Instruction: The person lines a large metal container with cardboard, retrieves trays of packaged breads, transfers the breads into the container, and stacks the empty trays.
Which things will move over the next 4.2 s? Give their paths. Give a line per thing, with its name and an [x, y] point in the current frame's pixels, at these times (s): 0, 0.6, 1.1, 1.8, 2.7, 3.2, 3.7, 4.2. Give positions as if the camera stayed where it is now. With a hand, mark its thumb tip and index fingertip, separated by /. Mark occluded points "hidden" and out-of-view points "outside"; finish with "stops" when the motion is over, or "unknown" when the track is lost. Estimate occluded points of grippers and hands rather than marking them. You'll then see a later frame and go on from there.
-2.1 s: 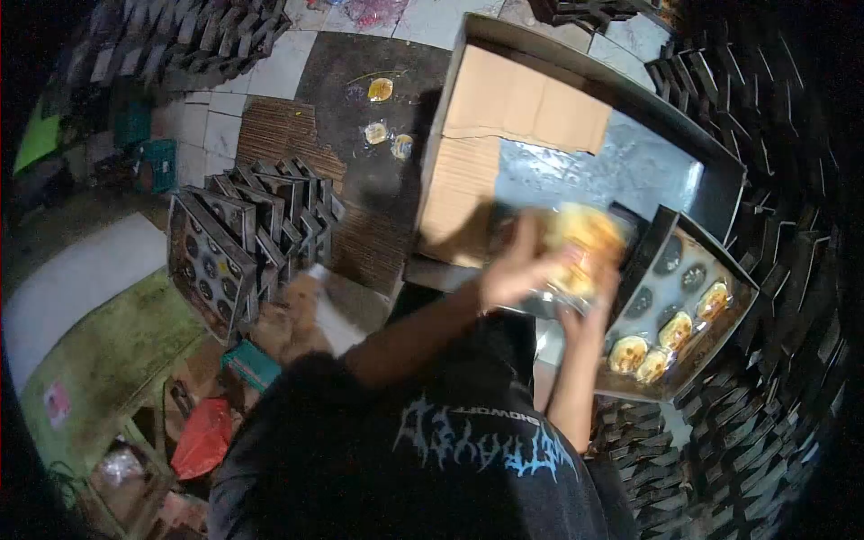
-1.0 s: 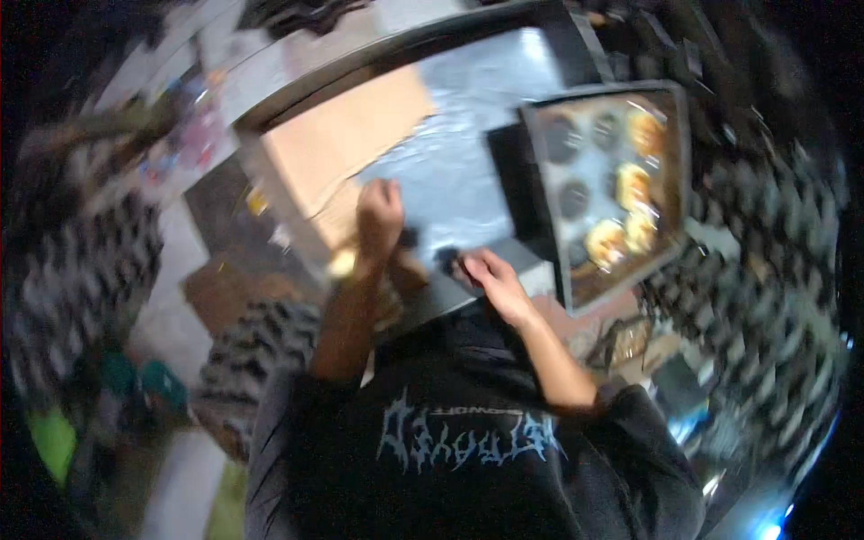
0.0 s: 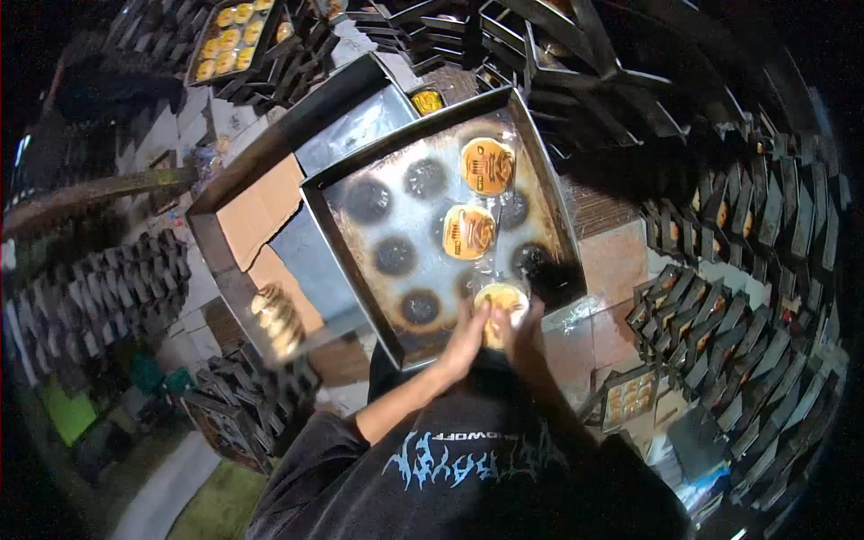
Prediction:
bunch of packaged breads: [499, 310] [514, 283] [474, 245] [498, 207] [219, 272] [235, 265] [239, 266] [249, 281]
left hand: [480, 295]/[479, 291] [491, 278]/[494, 284] [455, 234]/[447, 227] [472, 205]/[448, 212] [208, 257]/[222, 251] [253, 304]/[240, 284] [253, 278]/[233, 265] [229, 253]/[226, 244]
right hand: [499, 301]/[514, 286] [528, 277]/[523, 268] [502, 228]/[502, 223] [524, 186]/[514, 181] [213, 251]/[216, 268] [221, 240]/[228, 242] [225, 248]/[229, 252] [236, 241]/[234, 241]

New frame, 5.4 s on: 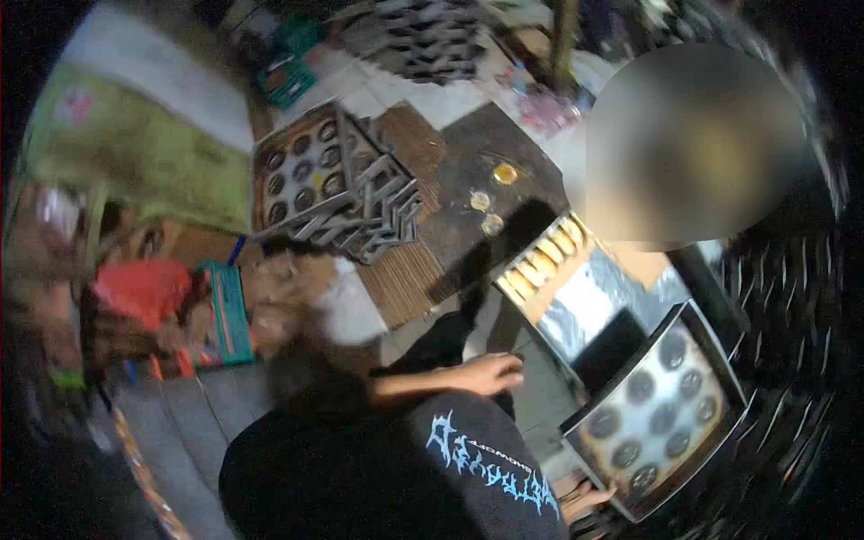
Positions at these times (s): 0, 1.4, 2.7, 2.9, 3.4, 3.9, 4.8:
baking tray with dark round marks: [655, 412] [288, 159] [304, 149] [302, 138] stops
left hand: [520, 374]/[520, 360] [252, 200]/[253, 213] [254, 176]/[242, 179] [315, 174]/[300, 164] [544, 342]/[546, 334] [614, 361]/[613, 358] [673, 396]/[680, 393]
right hand: [614, 478]/[611, 470] [323, 144]/[343, 134] [412, 346]/[412, 346] [412, 457]/[405, 454] [527, 481]/[523, 471] unknown

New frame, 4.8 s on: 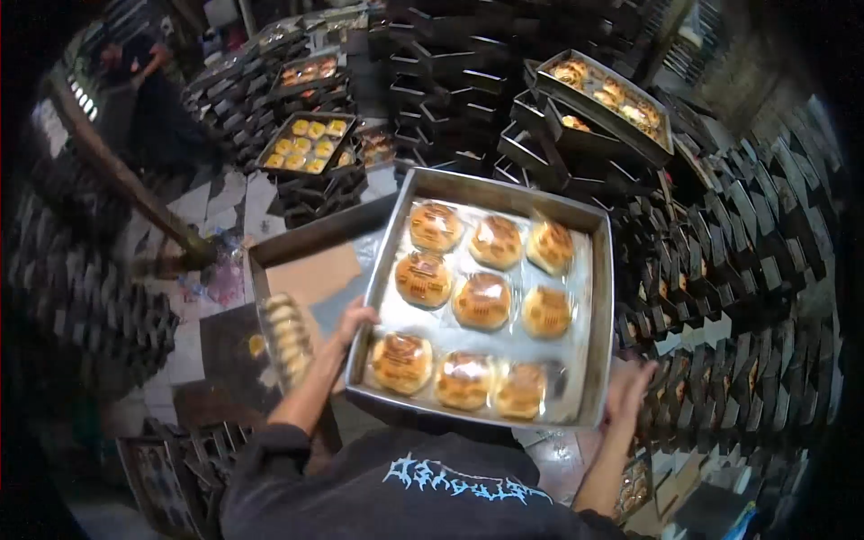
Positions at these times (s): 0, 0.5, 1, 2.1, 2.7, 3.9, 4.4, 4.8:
shiny square baking tray: [483, 297] [470, 307] [464, 286] stops
bunch of packaged breads: [463, 371] [463, 371] [447, 344] [498, 272] [426, 237] [263, 263] [273, 267] [277, 259]
left hand: [376, 310]/[388, 297] [414, 281]/[419, 270] [429, 334]/[408, 344] [478, 266]/[468, 278] [426, 241]/[387, 245] [282, 301]/[279, 298] [272, 251]/[268, 252] [278, 256]/[267, 247]
right hand: [648, 362]/[622, 350] [506, 356]/[502, 351] [441, 330]/[447, 329] [506, 260]/[503, 269] [450, 237]/[445, 238] [281, 247]/[274, 258] [291, 254]/[288, 266] [292, 258]/[288, 267]

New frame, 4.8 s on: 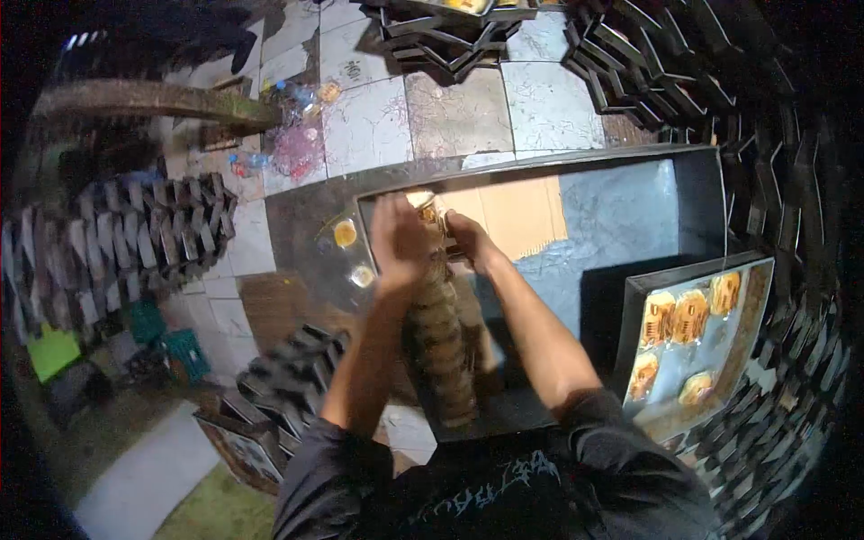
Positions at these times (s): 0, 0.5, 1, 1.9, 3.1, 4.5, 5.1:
shiny square baking tray: [693, 340] [693, 340] [693, 340] [693, 340] [693, 340] [687, 349] [450, 480]
bunch of packaged breads: [425, 223] [407, 226] [406, 222] [417, 251] stops
round packaged bread: [657, 319] [657, 319] [657, 319] [657, 315] [408, 202] [395, 204] [395, 204]
left hand: [427, 215]/[404, 200] [454, 274]/[422, 249] [436, 237]/[403, 214] [434, 193]/[429, 189] [427, 219]/[401, 191] [625, 398]/[603, 370] [434, 539]/[436, 530]
right hand: [449, 207]/[437, 217] [434, 214]/[438, 216] [430, 196]/[419, 193] [656, 321]/[675, 298] [436, 183]/[432, 191] [741, 348]/[737, 340] [735, 363]/[727, 355]

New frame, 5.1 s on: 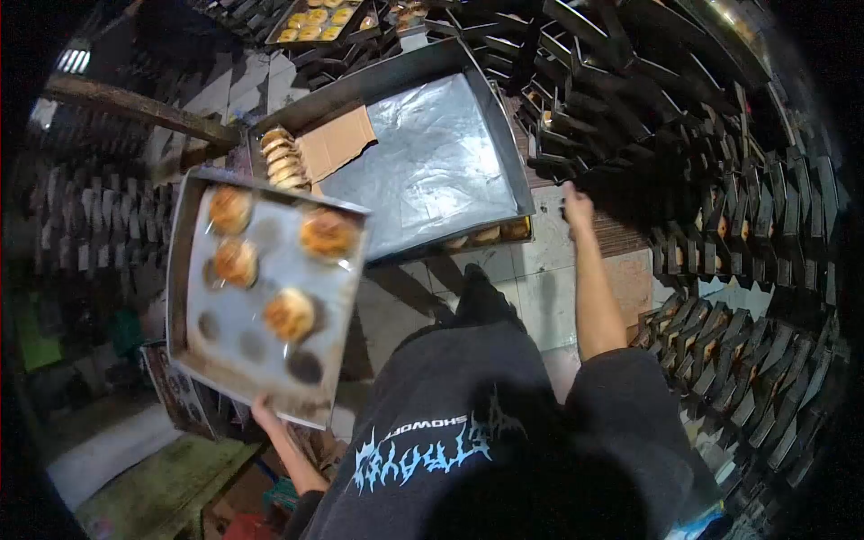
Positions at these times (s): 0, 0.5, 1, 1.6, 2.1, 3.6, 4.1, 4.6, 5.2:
large metal container: [391, 159] [385, 159] [386, 163] [410, 147] [395, 130] [390, 181] stops
shiny square baking tray: [267, 290] [293, 385] [317, 365] [331, 229] [315, 213] [402, 170] [415, 143] stops
bunch of packaged breads: [288, 173] [288, 173] [288, 173] [288, 173] [288, 173] [288, 173] [331, 232] [312, 232] [330, 239]
left hand: [263, 387]/[268, 380] [358, 456]/[353, 447] [378, 440]/[375, 432] [361, 302]/[355, 298] [223, 227]/[218, 239] [366, 227]/[353, 241] [341, 231]/[333, 222] [302, 234]/[297, 229] [308, 224]/[305, 225]
right hand: [560, 176]/[562, 184] [515, 148]/[518, 142] [515, 146]/[513, 137] [515, 151]/[513, 141] [506, 132]/[516, 140] [471, 131]/[482, 131] [368, 170]/[375, 174] [305, 207]/[312, 211] [323, 214]/[325, 218]

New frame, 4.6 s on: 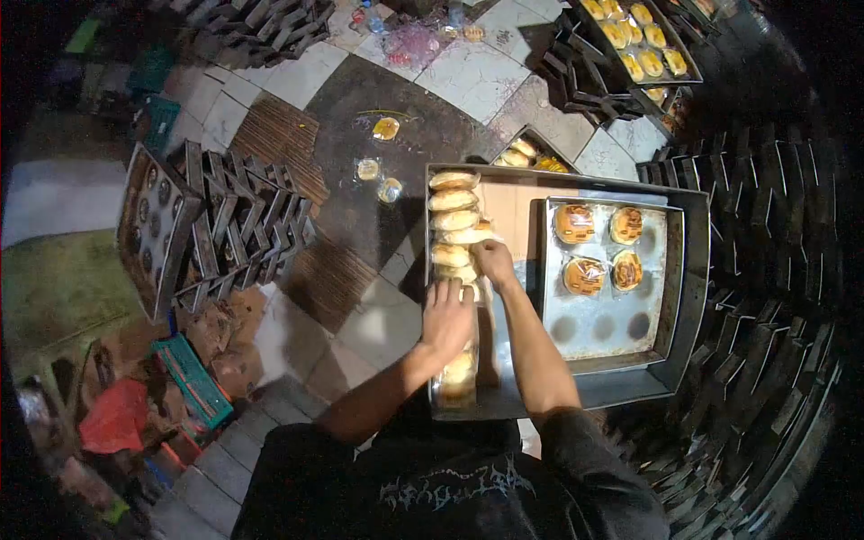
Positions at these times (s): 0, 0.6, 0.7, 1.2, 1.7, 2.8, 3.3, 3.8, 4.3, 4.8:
shiny square baking tray: [607, 281] [607, 281] [607, 281] [607, 281] [607, 281] [607, 281] [603, 290] [650, 387] [668, 398] [663, 371]
bunch of packaged breads: [456, 267] [465, 276] [467, 272] [467, 282] [453, 281] stops
round packaged bread: [583, 275] [583, 275] [583, 275] [583, 275] [583, 275] [583, 275] [583, 275] [583, 275] [583, 275] [662, 364]
left hand: [463, 298]/[461, 282] [471, 277]/[467, 274] [469, 276]/[465, 271] [465, 234]/[463, 210] [460, 301]/[448, 282] [503, 326]/[481, 296] [535, 340]/[529, 334] [555, 443]/[549, 428] [682, 346]/[687, 331] [666, 382]/[649, 380]
right hand: [478, 240]/[477, 247] [479, 252]/[473, 252] [491, 247]/[488, 245] [501, 215]/[480, 206] [508, 206]/[491, 196] [610, 274]/[614, 261] [672, 304]/[677, 302] [708, 425]/[706, 427] [640, 453]/[638, 450] [706, 382]/[713, 369]

